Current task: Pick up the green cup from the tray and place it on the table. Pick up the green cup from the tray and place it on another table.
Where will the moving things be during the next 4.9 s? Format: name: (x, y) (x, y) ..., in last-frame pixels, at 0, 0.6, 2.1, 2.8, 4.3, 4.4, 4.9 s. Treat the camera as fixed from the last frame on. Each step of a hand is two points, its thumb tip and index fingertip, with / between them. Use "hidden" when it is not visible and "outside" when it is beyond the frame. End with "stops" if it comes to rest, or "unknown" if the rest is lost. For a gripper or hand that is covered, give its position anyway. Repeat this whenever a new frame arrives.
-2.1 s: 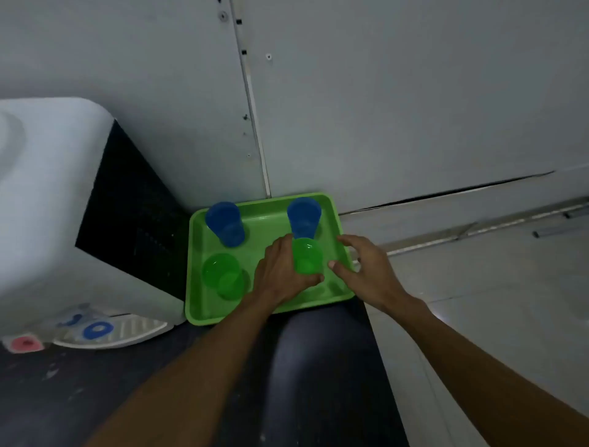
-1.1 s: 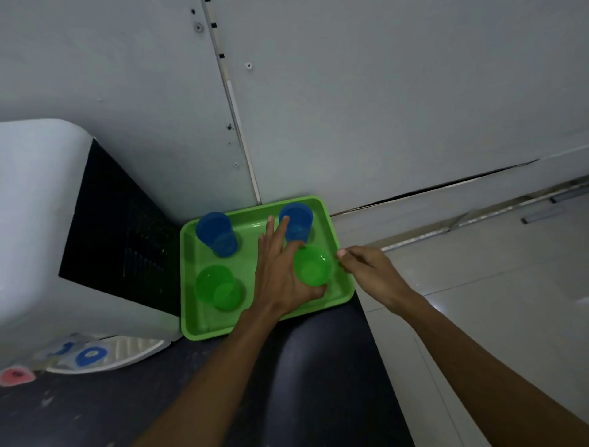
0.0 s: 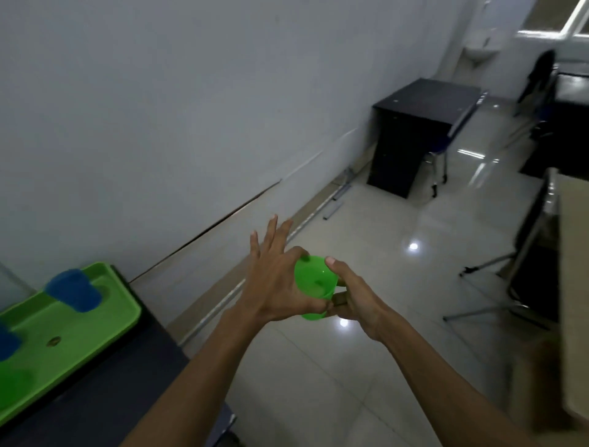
green plastic cup: (315, 284) (473, 259) outside outside outside outside hidden
left hand: (327, 302)/(308, 255) (480, 276)/(474, 237) outside outside outside outside outside
right hand: (327, 260)/(309, 273) (496, 244)/(467, 258) outside outside outside outside (537, 338)/(553, 384)

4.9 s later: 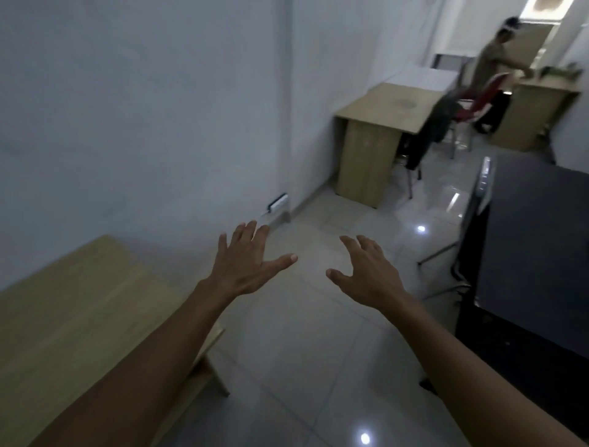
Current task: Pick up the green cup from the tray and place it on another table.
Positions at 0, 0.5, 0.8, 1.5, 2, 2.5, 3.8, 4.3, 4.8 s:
left hand: (293, 254)/(267, 223) (460, 218)/(444, 191) (526, 216)/(519, 197) outside outside outside outside outside outside
right hand: (326, 268)/(345, 232) (489, 243)/(520, 220) (544, 240)/(586, 229) outside outside outside outside outside outside

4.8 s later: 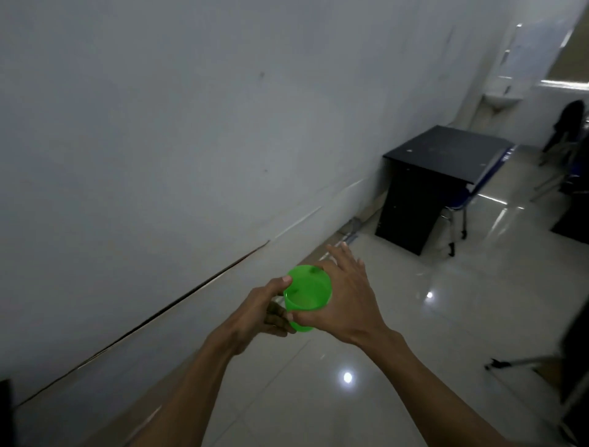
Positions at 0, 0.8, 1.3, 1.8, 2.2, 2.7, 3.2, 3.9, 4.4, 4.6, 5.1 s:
green plastic cup: (307, 292) (452, 216) (505, 188) (538, 169) (550, 153) (571, 143) (579, 139) (566, 127) (547, 120) (535, 117) (502, 113)
left hand: (289, 280)/(298, 292) (444, 198)/(441, 219) (500, 172)/(494, 192) (535, 155)/(530, 172) (547, 140)/(540, 157) (568, 132)/(561, 145) (577, 130)/(573, 140) (564, 121)/(560, 131) (544, 117)/(539, 126) (530, 117)/(528, 123) (498, 114)/(497, 120)
right hand: (289, 315)/(310, 265) (440, 212)/(463, 199) (496, 183)/(518, 173) (532, 163)/(550, 155) (544, 147)/(561, 140) (566, 137)/(580, 132) (576, 135)/(586, 130) (565, 124)/(570, 120) (548, 119)/(547, 116) (537, 117)/(533, 115) (504, 117)/(496, 115)

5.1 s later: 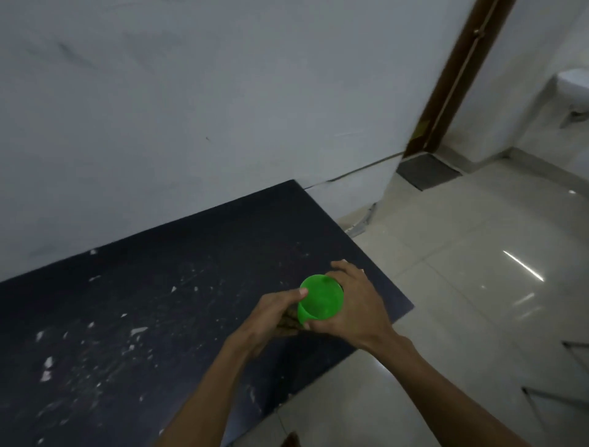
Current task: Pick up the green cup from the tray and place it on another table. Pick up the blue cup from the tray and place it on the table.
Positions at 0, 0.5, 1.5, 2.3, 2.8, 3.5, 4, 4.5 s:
green plastic cup: (320, 299) (253, 285) (247, 292) (211, 334) (169, 383) hidden hidden hidden
left hand: (306, 291)/(313, 304) (243, 288)/(254, 296) (235, 294)/(244, 300) (144, 326)/(149, 321) outside unknown
right hand: (305, 328)/(322, 278) (247, 315)/(252, 274) (242, 322)/(246, 285) (186, 328)/(189, 262) outside unknown

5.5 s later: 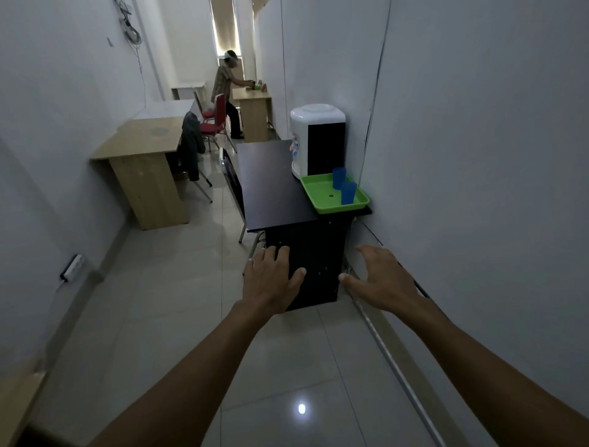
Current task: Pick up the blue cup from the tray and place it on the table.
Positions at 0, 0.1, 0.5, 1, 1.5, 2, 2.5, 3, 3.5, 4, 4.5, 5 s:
blue plastic cup: (348, 193) (348, 193) (348, 193) (348, 193) (348, 193) (349, 187) (349, 188) (350, 188) (354, 172) (366, 168) (375, 205) (363, 296)
left hand: (302, 267)/(287, 248) (299, 241)/(285, 225) (302, 192)/(293, 183) (324, 170)/(319, 163) (340, 176)/(337, 168) (349, 192)/(345, 180) (349, 191)/(348, 183) (350, 191)/(349, 183) (354, 175)/(356, 166) (363, 168)/(369, 160) (361, 203)/(383, 198) (331, 276)/(375, 289)
right hand: (342, 274)/(359, 243) (333, 248)/(350, 222) (331, 197)/(346, 181) (341, 173)/(353, 164) (346, 177)/(356, 172) (353, 186)/(361, 182) (357, 187)/(364, 185) (360, 184)/(367, 184) (362, 161)/(357, 174) (370, 161)/(368, 171) (378, 194)/(377, 207) (364, 277)/(367, 299)

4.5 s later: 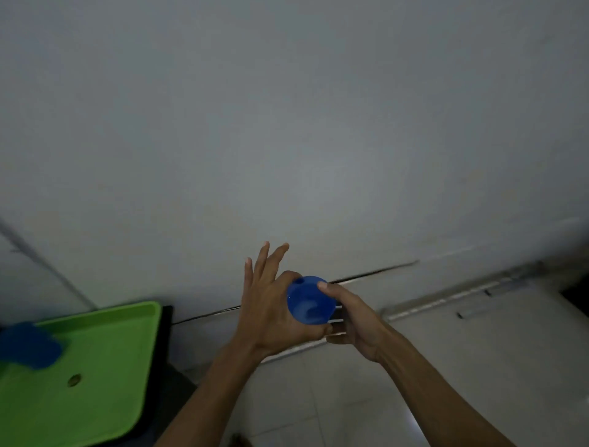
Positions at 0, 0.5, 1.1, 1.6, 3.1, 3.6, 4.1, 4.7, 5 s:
blue plastic cup: (311, 300) (555, 369) outside outside outside outside outside outside outside
left hand: (330, 323)/(305, 282) outside/(572, 351) outside outside outside outside outside outside outside
right hand: (316, 286)/(307, 297) outside/(555, 365) outside outside outside outside outside outside outside

